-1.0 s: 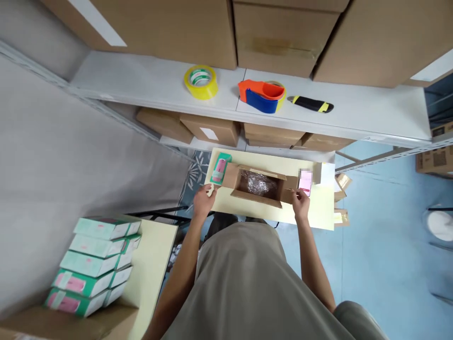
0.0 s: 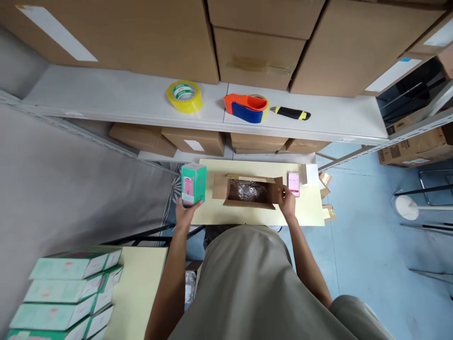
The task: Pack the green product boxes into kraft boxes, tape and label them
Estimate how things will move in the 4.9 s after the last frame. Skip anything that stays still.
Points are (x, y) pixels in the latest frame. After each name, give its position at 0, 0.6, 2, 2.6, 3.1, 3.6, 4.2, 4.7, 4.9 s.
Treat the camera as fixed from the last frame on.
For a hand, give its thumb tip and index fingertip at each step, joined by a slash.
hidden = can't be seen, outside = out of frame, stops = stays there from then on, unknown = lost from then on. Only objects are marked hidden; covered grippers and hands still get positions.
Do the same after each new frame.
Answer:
small kraft shipping box: (249, 192) (239, 199) (199, 219) outside (106, 336) (104, 339) outside outside outside
green and pink product box: (193, 184) (240, 200) (201, 214) outside (118, 316) (116, 320) (110, 313) (107, 324) (105, 329)
crumpled white paper filler: hidden hidden hidden hidden hidden hidden outside (91, 321) (90, 321)
left hand: (202, 198)/(193, 193) (221, 209)/(226, 193) (165, 245)/(167, 246) outside outside unknown
right hand: (280, 188)/(278, 190) (269, 190)/(269, 194) (223, 197)/(230, 200) (98, 303)/(124, 287) (92, 313)/(123, 287) (92, 310)/(118, 290) (83, 313)/(113, 293) (87, 310)/(111, 295) (90, 308)/(112, 296)

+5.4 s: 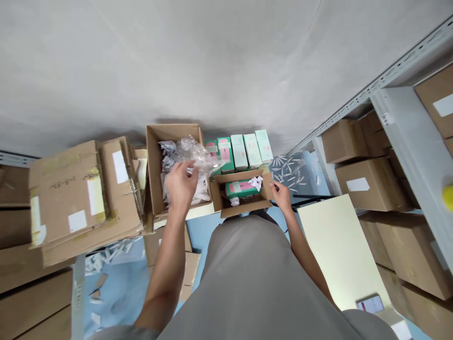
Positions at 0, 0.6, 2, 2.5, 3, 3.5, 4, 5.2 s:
small kraft shipping box: (242, 193) (249, 195) (357, 256) (354, 254) (353, 255) (353, 257) stops
green and pink product box: (241, 189) (249, 191) (370, 259) (365, 257) hidden hidden hidden hidden
crumpled white paper filler: (256, 182) (264, 189) (380, 274) hidden hidden hidden hidden hidden
orange and blue tape dispenser: outside outside outside outside outside outside outside (380, 273)
left hand: (195, 167)/(194, 161) (223, 199)/(221, 191) (355, 242)/(353, 236) (349, 253)/(354, 242) (349, 241)/(358, 239) (358, 241)/(357, 243) outside (414, 271)/(394, 264)
right hand: (270, 182)/(268, 185) (281, 192)/(278, 197) (390, 291)/(375, 280) (358, 277)/(363, 271) (377, 277)/(375, 274) (386, 271)/(383, 265) outside (379, 280)/(370, 273)

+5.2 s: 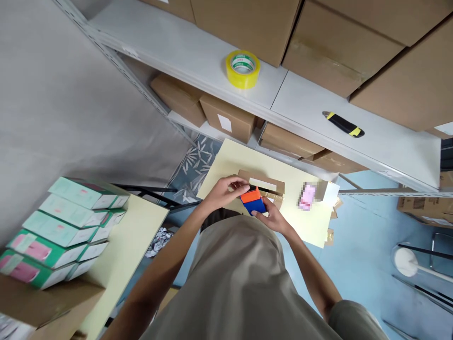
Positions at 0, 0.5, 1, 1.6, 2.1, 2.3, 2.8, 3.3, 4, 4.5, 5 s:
small kraft shipping box: (263, 188) (263, 188) (263, 188) (263, 188) (263, 188) (263, 188) (263, 188) (263, 188) (256, 189) (233, 183) (233, 183)
orange and blue tape dispenser: (253, 201) (256, 201) (270, 205) (270, 189) (263, 190) (263, 189) (264, 191) (293, 199) (297, 204) (292, 206) (275, 190)
left hand: (249, 184)/(248, 186) (248, 187)/(247, 189) (238, 183)/(237, 187) (230, 175)/(229, 178) (231, 178)/(231, 182) (235, 179)/(235, 184) (235, 181)/(233, 182) (238, 182)/(235, 183) (236, 180)/(232, 180) (212, 175)/(209, 175) (212, 175)/(211, 176)
right hand: (251, 211)/(254, 205) (256, 209)/(261, 207) (271, 209)/(273, 210) (268, 193)/(275, 196) (260, 193)/(264, 193) (261, 193)/(264, 194) (261, 195)/(261, 192) (288, 205)/(295, 208) (286, 207)/(297, 211) (290, 209)/(295, 211) (273, 196)/(277, 193)

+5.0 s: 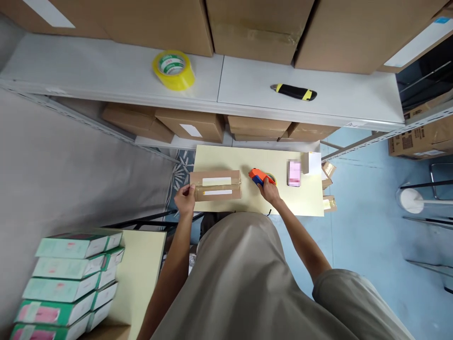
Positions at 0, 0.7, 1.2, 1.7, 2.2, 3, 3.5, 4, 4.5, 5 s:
small kraft shipping box: (215, 185) (213, 188) (213, 188) (216, 185) (217, 183) (228, 179) (230, 188) (236, 192) (244, 184) (241, 182)
orange and blue tape dispenser: (261, 178) (245, 103) (240, 84) (247, 86) stops
left hand: (193, 185)/(192, 186) (204, 162)/(199, 151) (225, 146)/(222, 130) unknown
right hand: (260, 184)/(264, 180) (244, 115)/(250, 110) (242, 97)/(248, 79) (232, 186)/(241, 179) (241, 182)/(241, 178) (250, 195)/(253, 196) (244, 199)/(255, 186) (251, 196)/(253, 190) (259, 179)/(262, 173) (267, 164)/(267, 161)

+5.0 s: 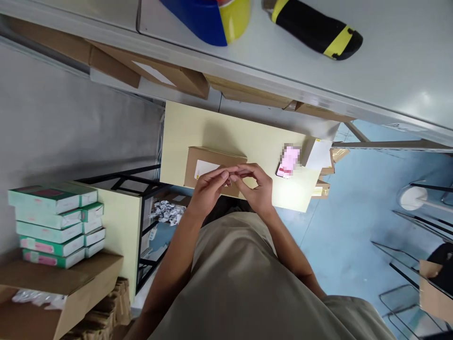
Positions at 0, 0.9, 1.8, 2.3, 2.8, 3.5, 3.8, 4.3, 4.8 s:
white shipping label: hidden hidden hidden hidden hidden (314, 160) (320, 165) (314, 177) (307, 180)
left hand: (228, 173)/(236, 169) (230, 217)/(238, 205) (248, 210)/(249, 200) (257, 204)/(256, 196) (273, 186)/(270, 182) (289, 164)/(287, 163) (307, 163)/(314, 149) (295, 168)/(312, 162) (295, 168)/(311, 163)
right hand: (231, 178)/(234, 168) (238, 208)/(236, 200) (311, 166)/(308, 160) (317, 167)/(312, 162) (318, 153)/(319, 142) (327, 157)/(319, 154) (330, 172)/(329, 158) (313, 191)/(307, 190) (307, 196)/(300, 198)

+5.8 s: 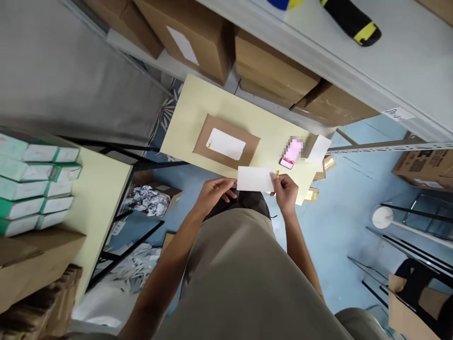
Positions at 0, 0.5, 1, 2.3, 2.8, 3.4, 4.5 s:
white shipping label: (257, 179) (231, 192) (205, 179) (226, 199) (228, 181) (219, 194) (226, 143)
white label backing paper: hidden hidden (204, 209) outside hidden hidden hidden
left hand: (235, 181)/(237, 183) (209, 209)/(212, 208) (203, 219)/(207, 216) (156, 123)/(152, 120) (206, 189)/(208, 188) (196, 195)/(199, 191) (212, 131)/(212, 133)
right hand: (272, 173)/(273, 184) (246, 185)/(254, 192) (216, 200)/(218, 194) (240, 198)/(240, 201) (210, 203)/(209, 199) (239, 189)/(241, 190) (241, 148)/(240, 150)

